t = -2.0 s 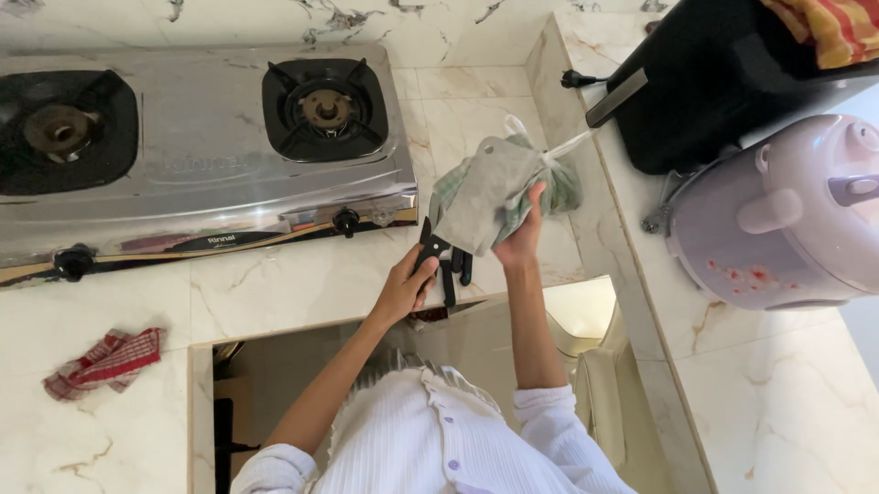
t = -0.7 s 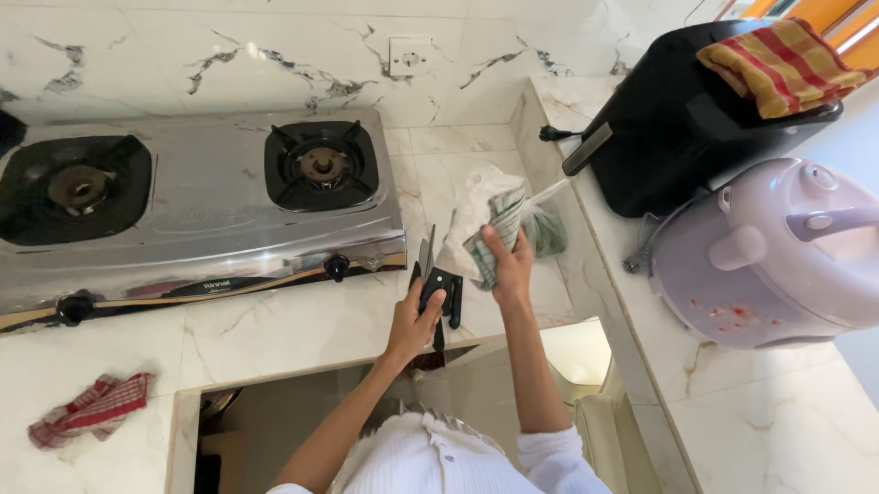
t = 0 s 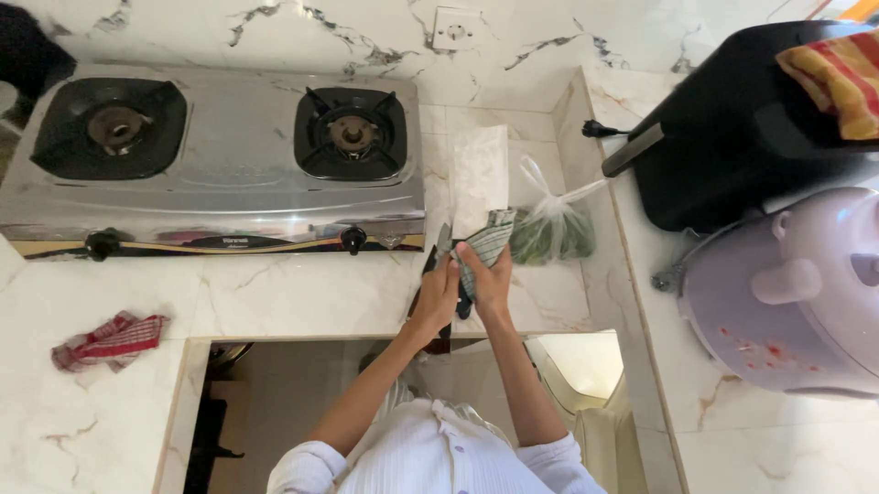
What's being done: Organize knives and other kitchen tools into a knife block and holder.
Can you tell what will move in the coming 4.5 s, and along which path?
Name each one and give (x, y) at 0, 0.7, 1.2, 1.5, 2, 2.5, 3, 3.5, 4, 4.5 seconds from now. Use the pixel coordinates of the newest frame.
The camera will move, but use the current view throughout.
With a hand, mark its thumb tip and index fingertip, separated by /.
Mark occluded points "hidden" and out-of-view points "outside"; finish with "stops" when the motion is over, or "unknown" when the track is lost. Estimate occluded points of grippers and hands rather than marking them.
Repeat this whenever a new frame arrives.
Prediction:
steel cleaver with black handle: (475, 209) (380, 184) (332, 185) (372, 188) (392, 181) (236, 166) (235, 167) (216, 146) (228, 169) (228, 169)
green checked cloth: (486, 247) (400, 233) (354, 255) (369, 251) (422, 266) (436, 244) (468, 274) (503, 291) (500, 297) (517, 313)
knife with black and teal handle: hidden (429, 256) (429, 256) (429, 256) (429, 256) (429, 256) (429, 256) (429, 256) (429, 256) (466, 276)
left hand: (449, 256)/(454, 249) (381, 190)/(381, 205) (328, 180)/(333, 194) (371, 214)/(379, 213) (383, 201)/(386, 203) (233, 185)/(211, 167) (228, 185)/(208, 165) (209, 173)/(189, 153) (234, 181)/(218, 170) (470, 307)/(452, 294)
right hand: (462, 242)/(479, 228) (379, 243)/(406, 206) (333, 264)/(370, 225) (353, 253)/(376, 225) (415, 264)/(427, 243) (434, 237)/(448, 221) (473, 262)/(485, 254) (508, 278)/(529, 268) (502, 285)/(517, 272) (521, 303)/(530, 290)

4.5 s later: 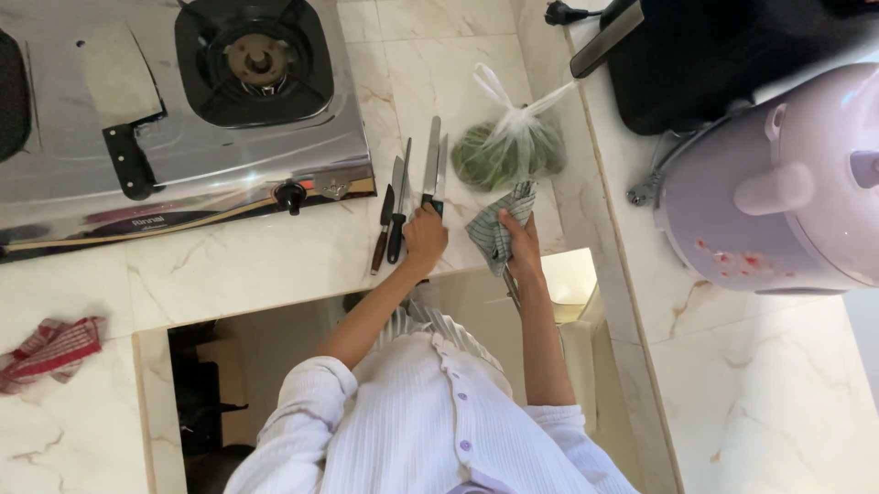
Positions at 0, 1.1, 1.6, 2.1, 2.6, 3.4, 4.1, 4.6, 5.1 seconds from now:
green checked cloth: (499, 225) (429, 112) (281, 138) (205, 190) (200, 195) (317, 172) (458, 202) (483, 197) (489, 200)
knife with black and teal handle: (439, 195) (407, 177) (269, 98) (169, 153) (154, 146) (177, 108) (139, 98) (155, 98) (155, 98)
long bread knife with black handle: (430, 180) (430, 180) (430, 180) (430, 180) (430, 180) (430, 180) (430, 180) (430, 180) (438, 206)
left hand: (447, 228)/(426, 217) (404, 213)/(399, 221) (266, 174)/(245, 155) (116, 122)/(129, 120) (134, 112)/(145, 131) (145, 51)/(138, 58) (116, 46)/(92, 47) (428, 199)/(411, 186) (441, 209)/(432, 203)
right hand: (503, 213)/(510, 198) (428, 107)/(437, 95) (276, 146)/(283, 123) (188, 198)/(191, 171) (185, 202)/(190, 172) (307, 164)/(313, 143) (468, 181)/(474, 175) (486, 177)/(489, 169) (490, 179)/(486, 170)

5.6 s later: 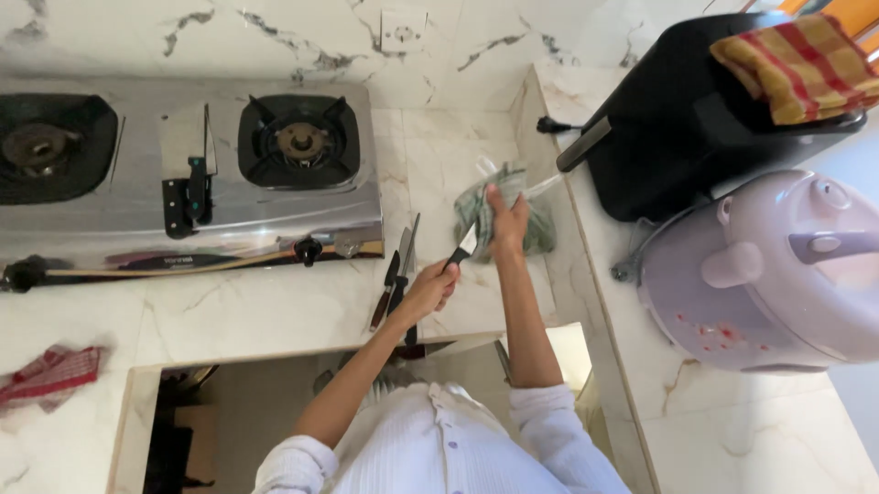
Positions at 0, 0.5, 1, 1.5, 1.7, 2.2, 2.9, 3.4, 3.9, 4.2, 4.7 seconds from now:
green checked cloth: (490, 203) (477, 185) (371, 221) (262, 240) (239, 247) (199, 270) (262, 244) (307, 249) (407, 272) (425, 287) (406, 284)
long bread knife with black handle: (474, 233) (457, 232) (362, 177) (235, 180) (205, 187) (166, 209) (162, 183) (161, 179) (156, 173) stops
honing steel with black handle: (407, 265) (407, 265) (407, 265) (407, 265) (407, 265) (407, 265) (407, 265) (407, 265) (407, 265) (407, 265) (389, 271)
left hand: (455, 265)/(450, 285) (435, 260)/(431, 283) (342, 217)/(357, 241) (237, 192)/(247, 194) (214, 196)/(219, 207) (154, 187)/(155, 202) (164, 162)/(155, 162) (166, 162)/(152, 161) (155, 155)/(133, 150) (357, 304)/(343, 293) (383, 298)/(371, 300)
right hand: (490, 188)/(495, 186) (482, 169)/(485, 169) (377, 204)/(377, 199) (248, 230)/(253, 229) (226, 246)/(233, 247) (182, 257)/(191, 260) (256, 229)/(261, 233) (307, 231)/(307, 235) (418, 253)/(419, 251) (432, 267)/(432, 267) (409, 267)/(410, 261)

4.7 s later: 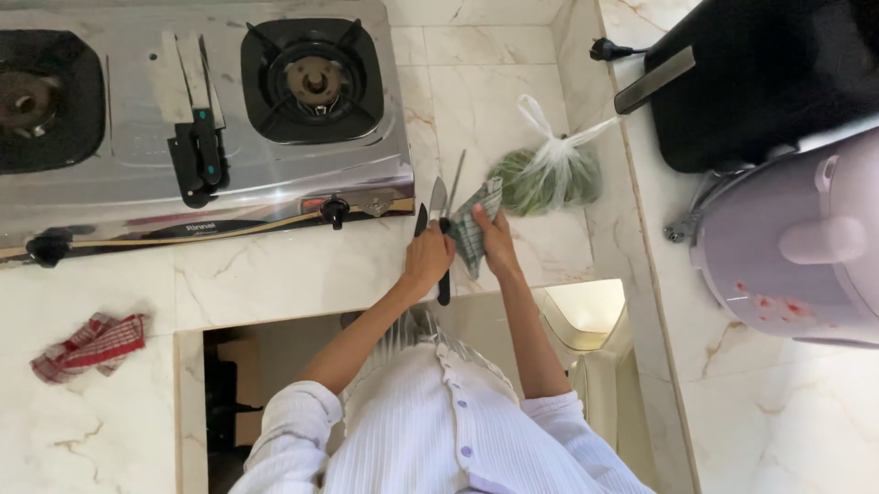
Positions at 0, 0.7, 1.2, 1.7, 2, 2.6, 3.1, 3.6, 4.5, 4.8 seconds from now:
green checked cloth: (474, 224) (536, 133) (431, 172) (308, 206) (285, 185) (370, 175) (473, 220) (508, 237) (512, 183) (514, 183)
honing steel with black handle: (448, 209) (498, 208) (444, 132) (261, 149) (247, 132) (253, 103) (244, 94) stops
chef's knife with black handle: (439, 233) (439, 233) (439, 233) (439, 233) (439, 233) (439, 233) (439, 233) (450, 241) (488, 215) (496, 203)
left hand: (446, 238)/(433, 239) (475, 235)/(476, 255) (420, 203)/(415, 215) (246, 121)/(269, 128) (230, 90)/(250, 101) (260, 59)/(247, 68) (257, 58)/(244, 51) (476, 278)/(457, 274) (484, 242)/(477, 255) (490, 233)/(483, 246)
right hand: (478, 206)/(476, 198) (558, 100)/(546, 107) (429, 156)/(429, 155) (291, 206)/(292, 182) (267, 180)/(271, 164) (361, 155)/(365, 150) (479, 204)/(482, 198) (514, 217)/(511, 217) (513, 160)/(513, 163) (517, 162)/(526, 160)

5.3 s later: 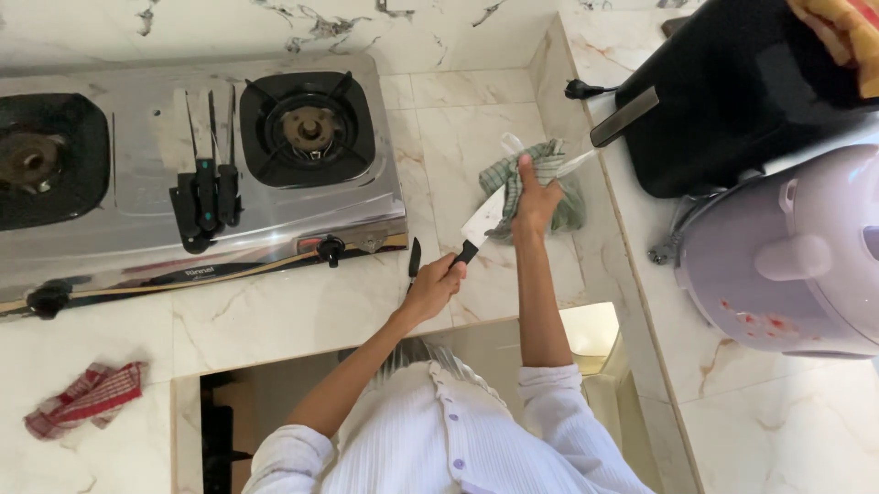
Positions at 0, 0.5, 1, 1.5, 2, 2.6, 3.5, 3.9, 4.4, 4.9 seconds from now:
green checked cloth: (519, 174) (468, 194) (463, 196) (489, 175) (474, 186) (454, 212) (471, 299) (498, 294) (459, 269) (417, 242)
chef's knife with black handle: (478, 233) (445, 216) (438, 215) (448, 217) (450, 212) (471, 171) (441, 231) (432, 238) stops
small knife with brown handle: (412, 276) (412, 276) (412, 276) (412, 276) (412, 276) (412, 276) (412, 276) (412, 276) (391, 276) (400, 261)
left hand: (464, 266)/(458, 281) (436, 243)/(431, 259) (436, 240)/(431, 256) (436, 241)/(431, 260) (445, 244)/(441, 259) (445, 231)/(445, 235) (435, 210)/(426, 223) (434, 222)/(421, 228) (400, 292)/(381, 286) (407, 285)/(396, 264)
right hand: (524, 158)/(528, 160) (462, 177)/(469, 177) (458, 178)/(468, 176) (486, 153)/(495, 154) (473, 169)/(480, 169) (450, 205)/(455, 200) (458, 290)/(459, 278) (492, 278)/(492, 274) (462, 251)/(459, 247) (410, 236)/(422, 228)

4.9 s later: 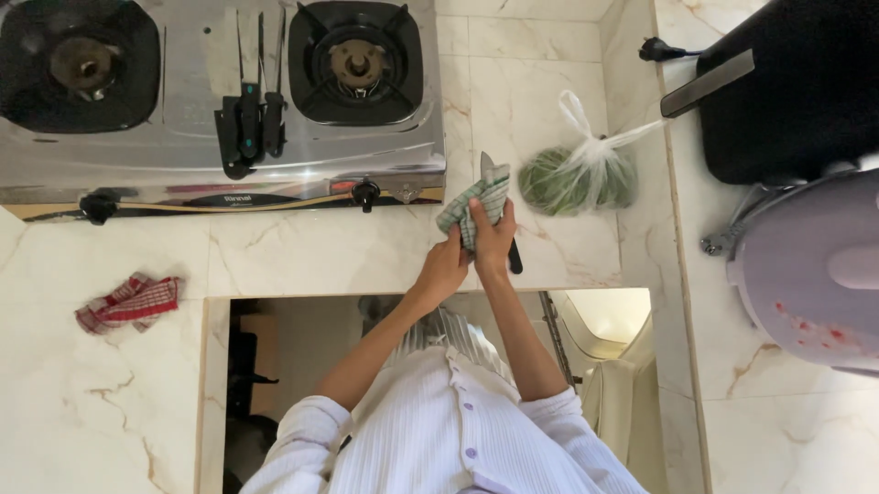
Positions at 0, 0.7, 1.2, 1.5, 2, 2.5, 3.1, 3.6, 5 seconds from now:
green checked cloth: (472, 206) (472, 200) (456, 239) (464, 250) (464, 250) (464, 250) hidden hidden hidden
chef's knife with black handle: (500, 211) (500, 211) (500, 211) (495, 228) (498, 191) outside outside outside outside
small knife with brown handle: (466, 226) (384, 75) (338, 79) (200, 151) (53, 323) outside outside outside outside
left hand: (463, 251)/(455, 227) (433, 191)/(429, 182) (384, 117)/(387, 133) (330, 130)/(338, 142) (202, 210)/(208, 205) (8, 238)/(2, 230) outside outside outside
right hand: (475, 201)/(487, 194) (462, 187)/(467, 179) (439, 237)/(456, 210) (492, 264)/(515, 243) (501, 226)/(507, 213) outside outside outside outside

